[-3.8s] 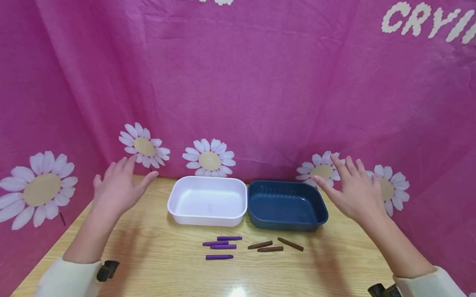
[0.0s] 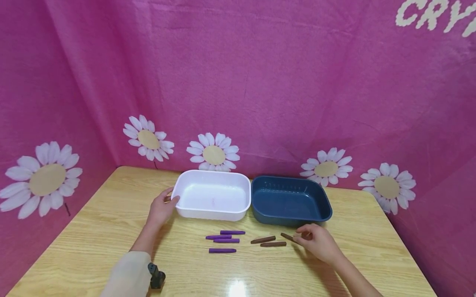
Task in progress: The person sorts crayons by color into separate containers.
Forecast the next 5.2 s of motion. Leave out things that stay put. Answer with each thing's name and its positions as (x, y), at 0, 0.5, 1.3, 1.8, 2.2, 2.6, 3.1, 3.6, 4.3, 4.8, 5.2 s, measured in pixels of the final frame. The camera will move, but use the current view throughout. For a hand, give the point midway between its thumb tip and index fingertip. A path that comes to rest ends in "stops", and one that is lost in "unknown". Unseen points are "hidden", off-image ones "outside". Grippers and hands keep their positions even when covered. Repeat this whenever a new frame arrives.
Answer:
brown crayon: (292, 239) (292, 239) (292, 239) (291, 236) (287, 233) (281, 228) (269, 220) (255, 210) (237, 201) (231, 200) (226, 202)
right hand: (295, 232) (292, 235) (294, 236) (293, 233) (289, 231) (281, 227) (270, 219) (257, 210) (241, 201) (233, 200) (230, 201)

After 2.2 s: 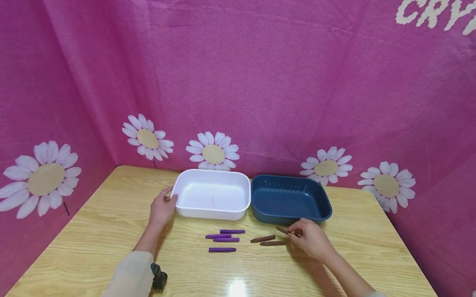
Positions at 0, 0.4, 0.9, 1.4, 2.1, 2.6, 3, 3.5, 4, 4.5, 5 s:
brown crayon: (287, 232) (281, 227) (269, 219) (254, 210) (237, 200) (230, 199) (226, 201) stops
right hand: (289, 230) (281, 226) (270, 218) (257, 209) (241, 200) (233, 199) (230, 201) stops

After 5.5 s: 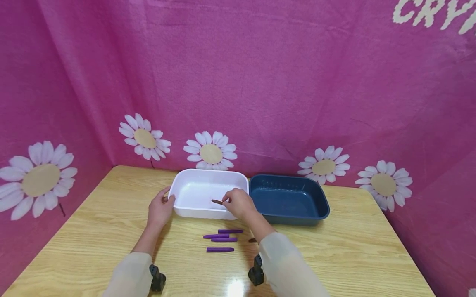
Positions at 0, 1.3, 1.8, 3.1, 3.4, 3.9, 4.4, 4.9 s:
right hand: (227, 201) (242, 198) (252, 205) (271, 229) (275, 236) stops

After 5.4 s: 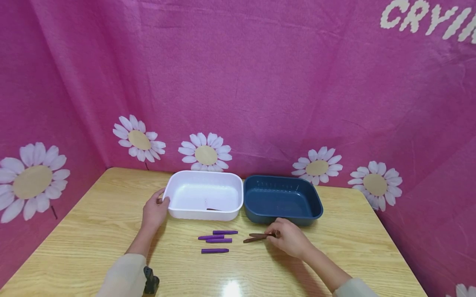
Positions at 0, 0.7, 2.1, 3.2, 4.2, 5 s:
brown crayon: (262, 235) (257, 229) (248, 213) (237, 203) (228, 200) (221, 198)
right hand: (268, 233) (263, 228) (255, 212) (244, 203) (236, 199) (229, 199)

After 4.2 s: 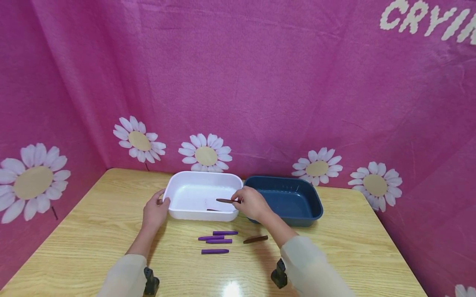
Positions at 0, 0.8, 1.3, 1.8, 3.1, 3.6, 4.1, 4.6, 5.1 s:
brown crayon: (228, 200) (221, 199) (218, 201) (225, 205) stops
right hand: (236, 200) (229, 199) (226, 201) (227, 201) (246, 205) (252, 217) (258, 226) (262, 234) (266, 234)

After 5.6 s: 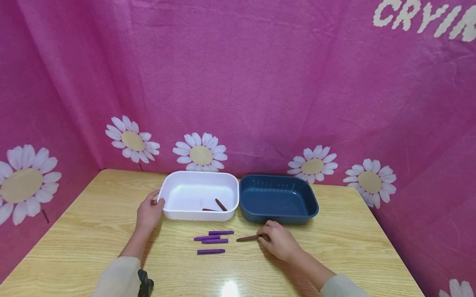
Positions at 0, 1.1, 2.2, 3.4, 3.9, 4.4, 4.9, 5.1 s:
brown crayon: (249, 238) (248, 228) (237, 210) (224, 200) (218, 201) stops
right hand: (260, 233) (259, 226) (248, 210) (235, 200) (229, 200) stops

